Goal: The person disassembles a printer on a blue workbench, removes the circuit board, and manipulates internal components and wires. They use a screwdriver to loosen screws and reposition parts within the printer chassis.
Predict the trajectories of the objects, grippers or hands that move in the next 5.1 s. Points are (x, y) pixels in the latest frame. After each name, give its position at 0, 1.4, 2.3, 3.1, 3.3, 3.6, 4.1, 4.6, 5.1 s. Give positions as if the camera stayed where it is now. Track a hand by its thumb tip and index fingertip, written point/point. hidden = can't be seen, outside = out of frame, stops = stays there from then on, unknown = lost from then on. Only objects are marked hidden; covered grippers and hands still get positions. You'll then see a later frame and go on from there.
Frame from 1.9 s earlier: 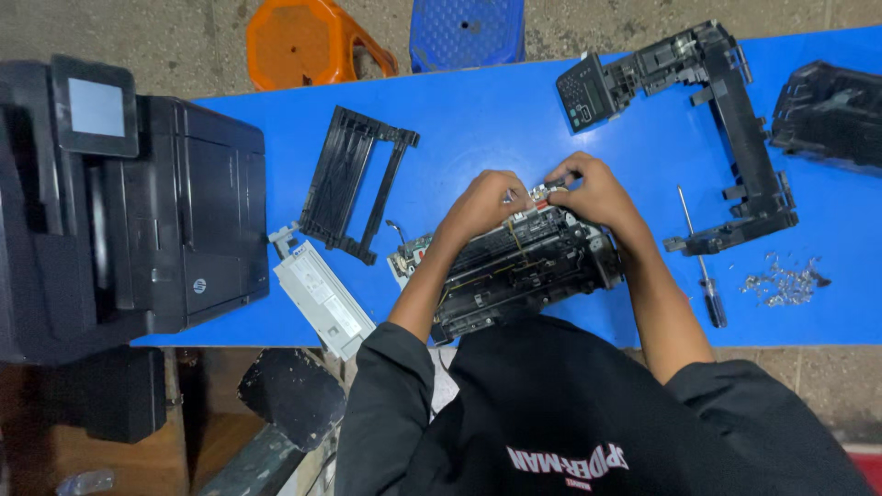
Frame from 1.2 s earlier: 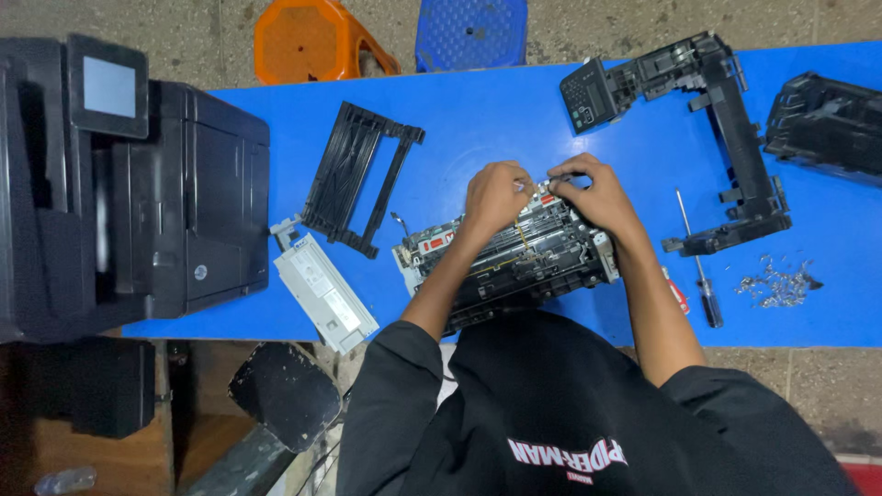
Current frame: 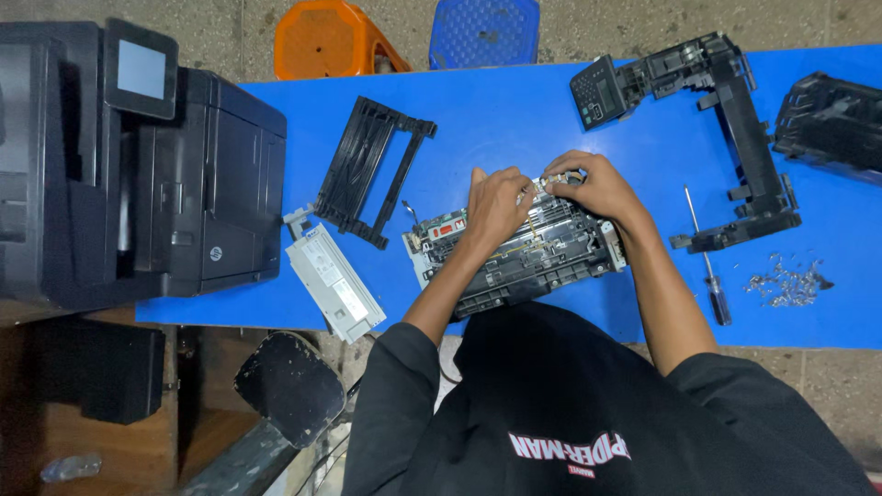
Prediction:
left hand: (533, 190)/(528, 192) (528, 190)/(527, 190) (529, 190)/(527, 187) (533, 160)/(531, 161) (525, 163)/(522, 164) (527, 171)/(524, 172) (547, 196)/(545, 189) (546, 212)/(543, 186) (554, 216)/(550, 202)
right hand: (549, 191)/(547, 179) (545, 185)/(553, 170) (554, 184)/(550, 170) (550, 185)/(548, 170) (550, 183)/(550, 169) (547, 174)/(551, 169) (549, 163)/(544, 160) (544, 174)/(545, 152) (555, 192)/(549, 162)

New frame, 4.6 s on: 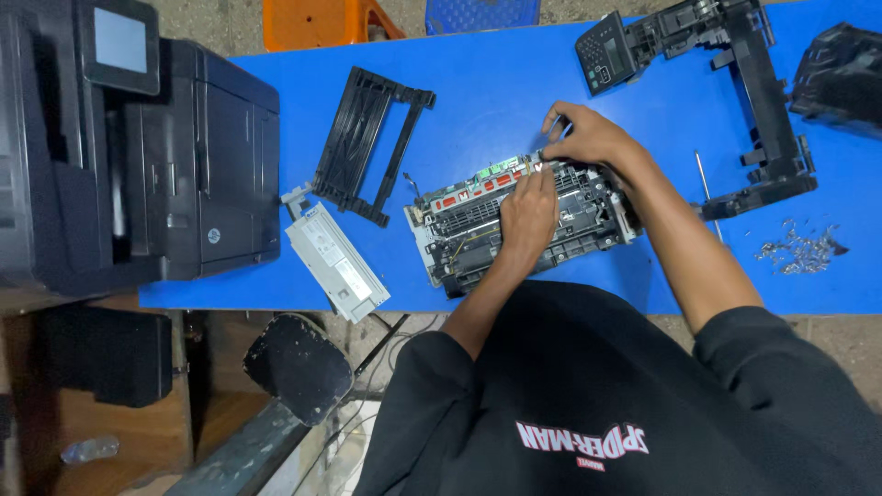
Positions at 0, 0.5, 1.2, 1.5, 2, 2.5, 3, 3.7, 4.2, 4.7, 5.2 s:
thin red and white wire with connector: hidden hidden hidden hidden hidden hidden hidden (566, 176) (565, 175) (570, 132) (559, 163)
left hand: (548, 194)/(545, 168) (556, 198)/(551, 184) (561, 198)/(557, 191) (546, 192)/(544, 194) (537, 176)/(537, 180) (566, 218)/(563, 222) (564, 179)/(554, 154) (563, 176)/(560, 163) (561, 168)/(563, 161) (566, 158)/(562, 156) (562, 172)/(562, 171)
right hand: (545, 156)/(546, 134) (557, 174)/(550, 144) (560, 165)/(553, 163) (572, 173)/(565, 170) (565, 170)/(557, 156) (563, 198)/(567, 184) (563, 201)/(562, 188) (581, 187)/(576, 181) (566, 188)/(569, 173) (582, 187)/(593, 157) (583, 186)/(594, 158)

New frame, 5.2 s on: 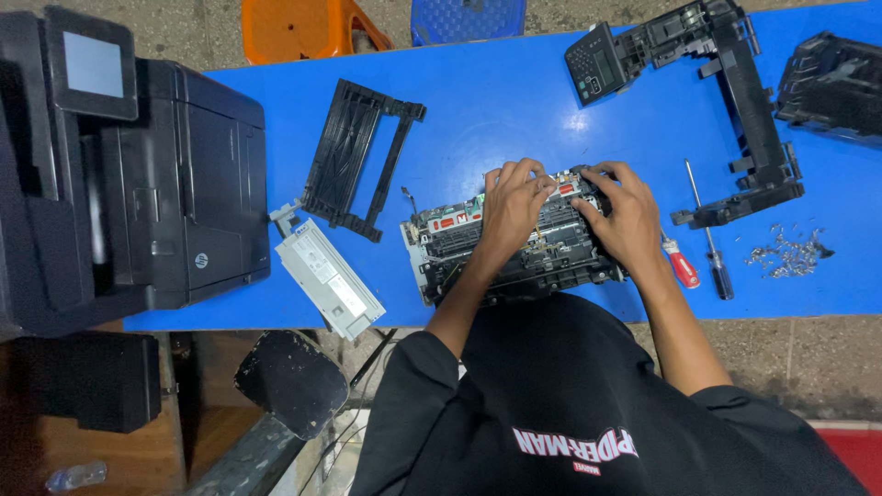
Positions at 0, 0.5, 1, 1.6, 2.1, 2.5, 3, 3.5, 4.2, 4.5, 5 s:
thin red and white wire with connector: (549, 179) (524, 150) (527, 160) (549, 200) hidden hidden hidden hidden hidden hidden (557, 194)
left hand: (552, 189)/(552, 187) (547, 172)/(540, 173) (546, 179)/(539, 180) (555, 203)/(551, 200) (553, 225)/(557, 199) (552, 209)/(561, 197) (555, 205)/(552, 199) (551, 205)/(551, 199) (552, 207)/(557, 197) (557, 217)/(556, 207) (561, 208)/(554, 201)
right hand: (573, 203)/(584, 174) (573, 204)/(583, 175) (563, 225)/(558, 180) (554, 228)/(547, 184) (559, 244)/(564, 208) (541, 254)/(557, 223) (575, 229)/(570, 209) (572, 235)/(562, 212) (580, 217)/(575, 208) (586, 217)/(574, 210) (566, 201)/(568, 195)

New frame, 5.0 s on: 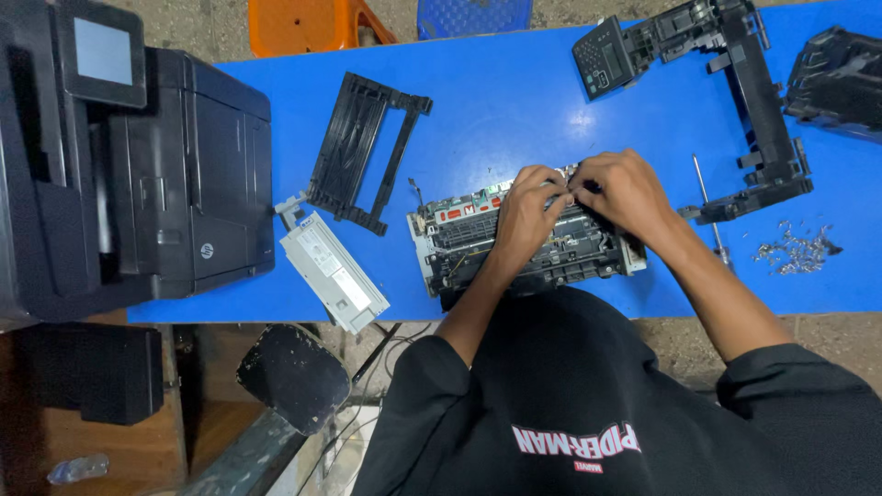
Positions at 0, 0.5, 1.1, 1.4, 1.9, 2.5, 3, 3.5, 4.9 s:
thin red and white wire with connector: (568, 183) (575, 185) (584, 181) (580, 180) (584, 180) (581, 178) (586, 180) (585, 172) (589, 187)
left hand: (571, 198)/(565, 191) (570, 190)/(567, 182) (580, 194)/(578, 167) (579, 190)/(577, 171) (581, 187)/(580, 181) (581, 180)/(579, 179) (583, 182)/(580, 180) (583, 182)/(583, 179) (582, 194)/(586, 185)
right hand: (577, 190)/(579, 184) (592, 189)/(594, 182) (606, 189)/(600, 150) (592, 180)/(623, 142) (591, 180)/(634, 149) (590, 182)/(621, 152) (591, 183)/(613, 147) (587, 184)/(608, 144) (601, 211)/(615, 170)

